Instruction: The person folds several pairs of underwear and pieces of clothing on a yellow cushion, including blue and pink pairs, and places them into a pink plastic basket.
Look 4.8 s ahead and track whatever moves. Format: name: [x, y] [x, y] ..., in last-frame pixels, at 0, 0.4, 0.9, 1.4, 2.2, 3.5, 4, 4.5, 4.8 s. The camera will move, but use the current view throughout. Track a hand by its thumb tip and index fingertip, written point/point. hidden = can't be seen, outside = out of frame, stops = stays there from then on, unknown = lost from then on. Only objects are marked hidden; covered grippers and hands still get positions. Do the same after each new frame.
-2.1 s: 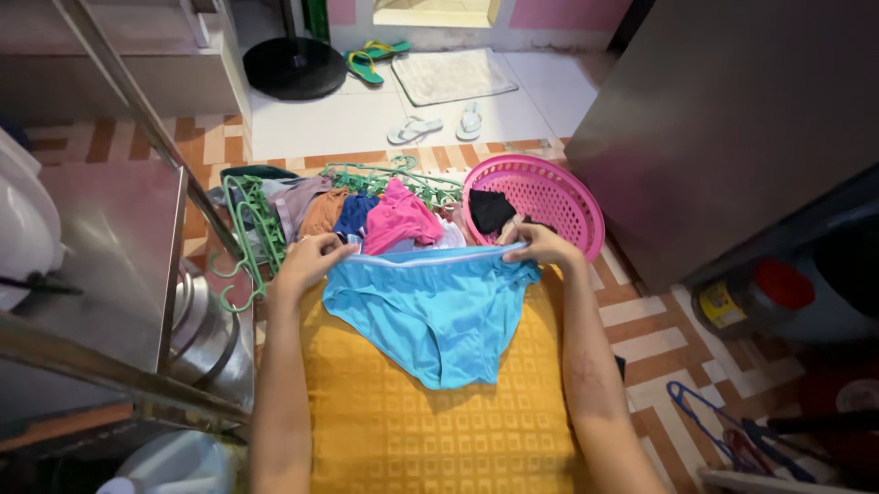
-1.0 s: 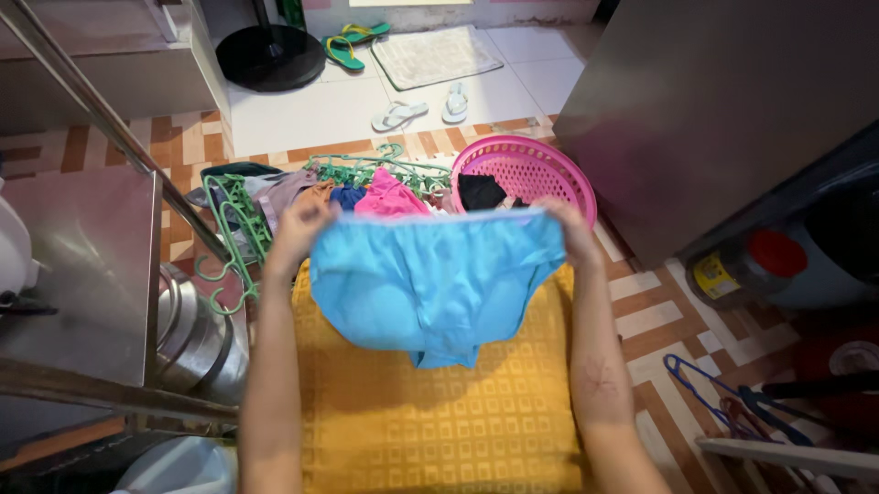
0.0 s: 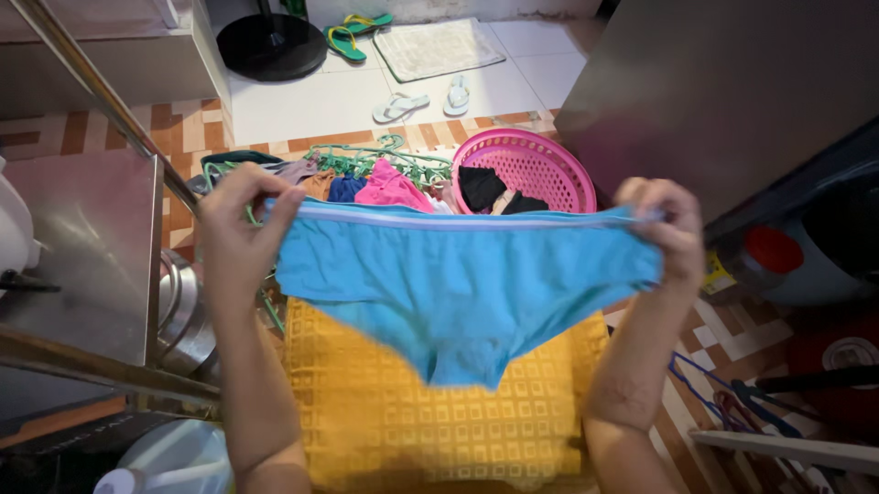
light blue underwear: [467, 285] [432, 320] [432, 321] [434, 321] [438, 319] [446, 323] [442, 320] [421, 307] [419, 305]
left hand: [301, 193]/[288, 198] [350, 262]/[330, 265] [438, 270]/[432, 263] [444, 264]/[425, 275] [485, 257]/[470, 252] [526, 255]/[518, 261] [521, 251]/[522, 252] [541, 290]/[538, 272] [529, 280]/[533, 274]
right hand: [640, 229]/[643, 226] [529, 255]/[520, 249] [516, 255]/[514, 247] [518, 237]/[518, 235] [543, 241]/[537, 243] [560, 299]/[547, 293] [555, 256]/[559, 257] [518, 244]/[527, 246] [520, 245]/[533, 249]

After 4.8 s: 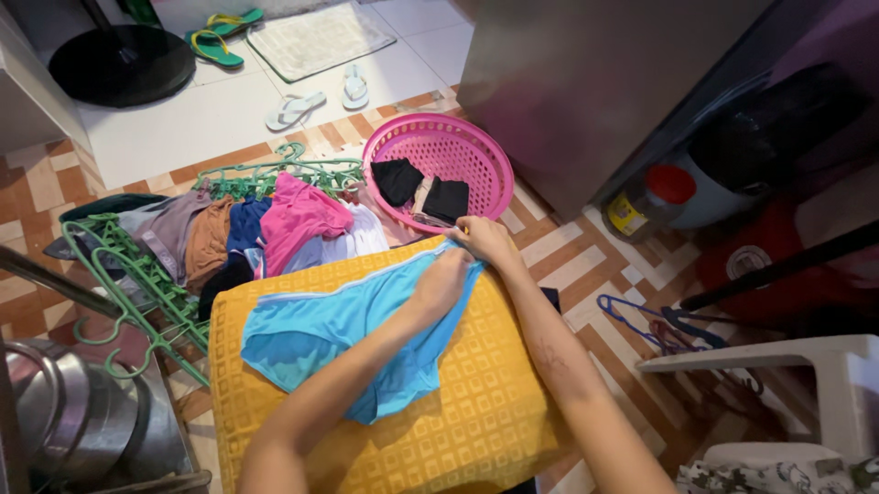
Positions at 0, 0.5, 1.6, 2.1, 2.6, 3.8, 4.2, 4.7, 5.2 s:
light blue underwear: [360, 318] [373, 332] [368, 326] [364, 328] [366, 337] [372, 326] [373, 317] [353, 313] [366, 324]
left hand: [463, 265]/[465, 258] [388, 280]/[377, 269] [255, 293]/[243, 285] [233, 343]/[229, 334] [249, 301]/[220, 311] [374, 271]/[370, 256] [373, 272]/[362, 261] [443, 342]/[420, 328] [433, 388]/[429, 374]
right hand: [446, 233]/[460, 233] [393, 244]/[393, 247] [254, 294]/[262, 291] [244, 303]/[259, 293] [245, 295]/[249, 285] [395, 255]/[410, 241] [411, 402]/[366, 372] [447, 268]/[449, 259] [467, 262]/[482, 261]

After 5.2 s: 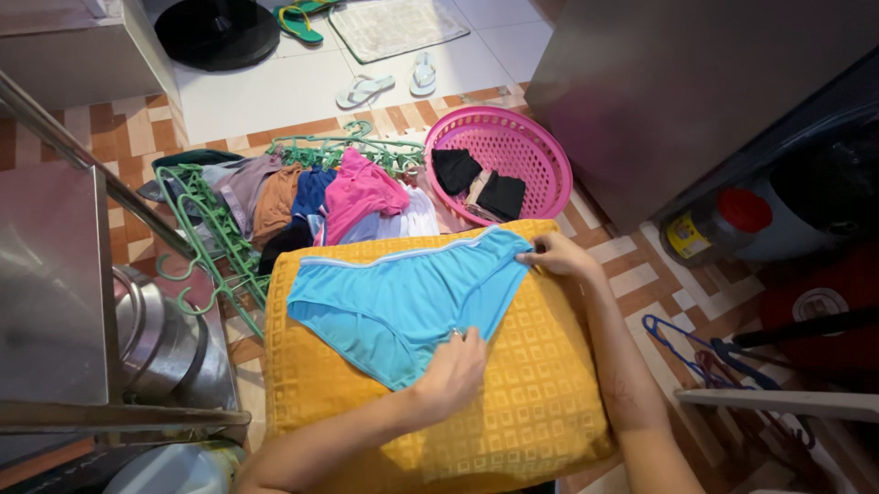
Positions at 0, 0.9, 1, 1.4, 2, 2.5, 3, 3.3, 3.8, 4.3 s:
light blue underwear: [409, 302] [417, 286] [418, 280] [403, 277] [386, 282] [406, 265] [393, 285] [441, 273] [449, 275] [441, 273]
left hand: [466, 376]/[464, 362] [392, 261]/[376, 270] [389, 273]/[365, 281] [358, 276]/[346, 279] [313, 243]/[287, 249] [304, 241]/[290, 243] [323, 247]/[312, 242] [407, 258]/[402, 241] [428, 266]/[422, 255] [393, 308]/[387, 288]
right hand: [518, 259]/[532, 262] [417, 258]/[426, 251] [413, 251]/[422, 249] [411, 246]/[412, 227] [403, 263]/[400, 250] [371, 333]/[342, 315] [374, 278]/[363, 258] [422, 224]/[419, 225] [424, 238]/[428, 233] [419, 239]/[418, 226]

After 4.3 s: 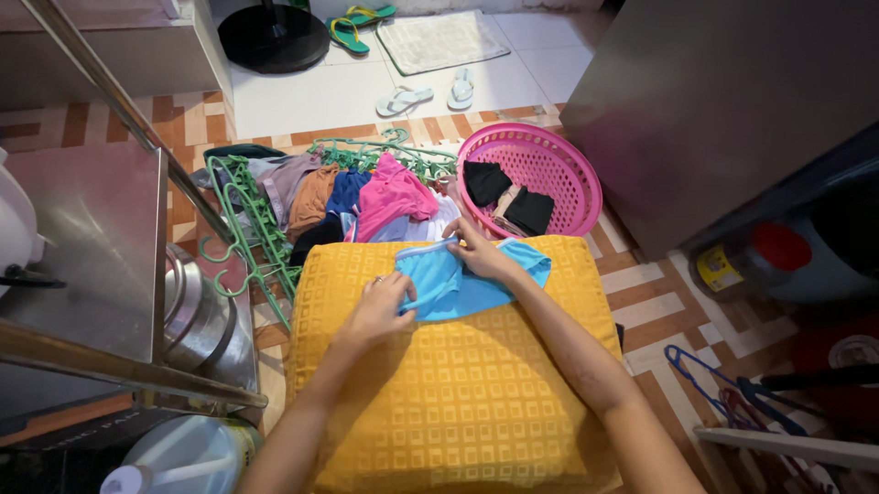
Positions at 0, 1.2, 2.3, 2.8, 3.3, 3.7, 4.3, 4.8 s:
light blue underwear: [464, 284] [457, 288] [477, 276] [479, 283] [432, 297] [427, 288] [421, 282] [429, 295]
left hand: [416, 313]/[412, 293] [428, 329]/[415, 305] [484, 291]/[459, 249] [477, 275]/[472, 265] [414, 242]/[420, 264] [409, 257]/[400, 271] [405, 249]/[398, 240] [458, 255]/[453, 258]
right hand: [445, 249]/[445, 236] [451, 278]/[444, 246] [520, 236]/[544, 247] [513, 220]/[517, 228] [410, 255]/[405, 247] [437, 292]/[451, 278] [430, 304]/[440, 299] [445, 282]/[460, 280]

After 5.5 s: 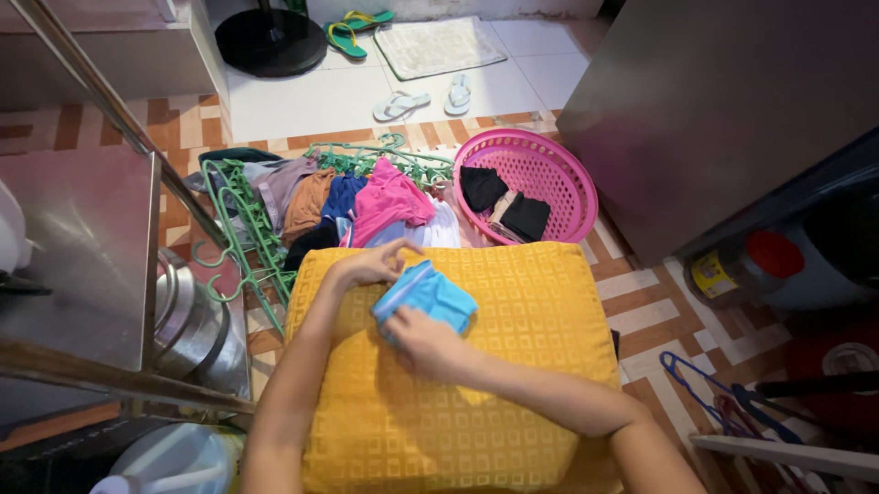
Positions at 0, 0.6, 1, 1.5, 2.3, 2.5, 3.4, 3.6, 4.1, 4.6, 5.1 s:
light blue underwear: [429, 299] [445, 293] [478, 185] [509, 145] [515, 124] [506, 134] [507, 165] stops
pink underwear with navy-striped waistband: [389, 202] [389, 202] [389, 202] [389, 202] [389, 202] [389, 202] [396, 191] [387, 191] [379, 183] [408, 208] [425, 221]
left hand: [405, 282]/[418, 264] [436, 259]/[436, 247] [442, 186]/[442, 188] [481, 166]/[485, 164] [476, 178]/[481, 166] [480, 192]/[480, 187] [383, 206]/[378, 189] [376, 188]/[375, 181] [356, 142]/[365, 135] [305, 168]/[306, 149] [469, 202]/[464, 157]
right hand: [402, 353]/[381, 319] [438, 258]/[429, 253] [472, 175]/[460, 180] [501, 171]/[498, 144] [507, 164]/[504, 156] [503, 181]/[503, 168] [416, 207]/[417, 181] [413, 199]/[410, 183] [410, 207]/[402, 189] [496, 151]/[477, 157] [462, 173]/[450, 172]

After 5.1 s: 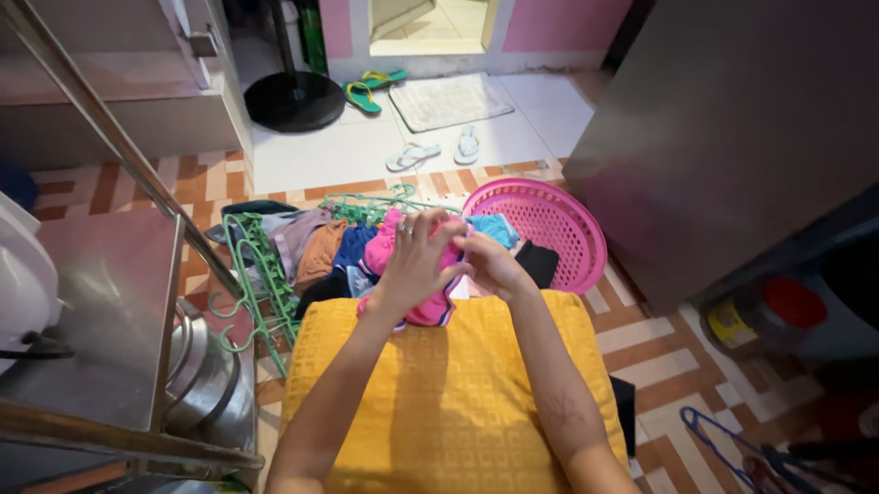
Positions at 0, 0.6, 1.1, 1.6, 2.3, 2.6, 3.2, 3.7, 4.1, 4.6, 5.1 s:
pink underwear with navy-striped waistband: [429, 285] [433, 277] [446, 276] [431, 247] [449, 252] [429, 254] [425, 231] [427, 249] [460, 272] [458, 370] [456, 366]
left hand: [469, 268]/[463, 228] [441, 231]/[443, 223] [438, 253]/[433, 245] [367, 274]/[355, 253] [401, 282]/[378, 264] [381, 261]/[356, 244] [303, 187]/[298, 194] [306, 200]/[296, 208] [296, 246]/[288, 238] [351, 324]/[351, 321] [348, 318]/[342, 307]
right hand: [464, 237]/[453, 236] [447, 245]/[455, 223] [457, 231]/[455, 226] [512, 184]/[514, 188] [507, 210]/[506, 207] [502, 203]/[506, 205] [551, 195]/[555, 187] [561, 223]/[559, 231] [640, 261]/[646, 261] [549, 299]/[556, 295] [546, 292]/[554, 288]

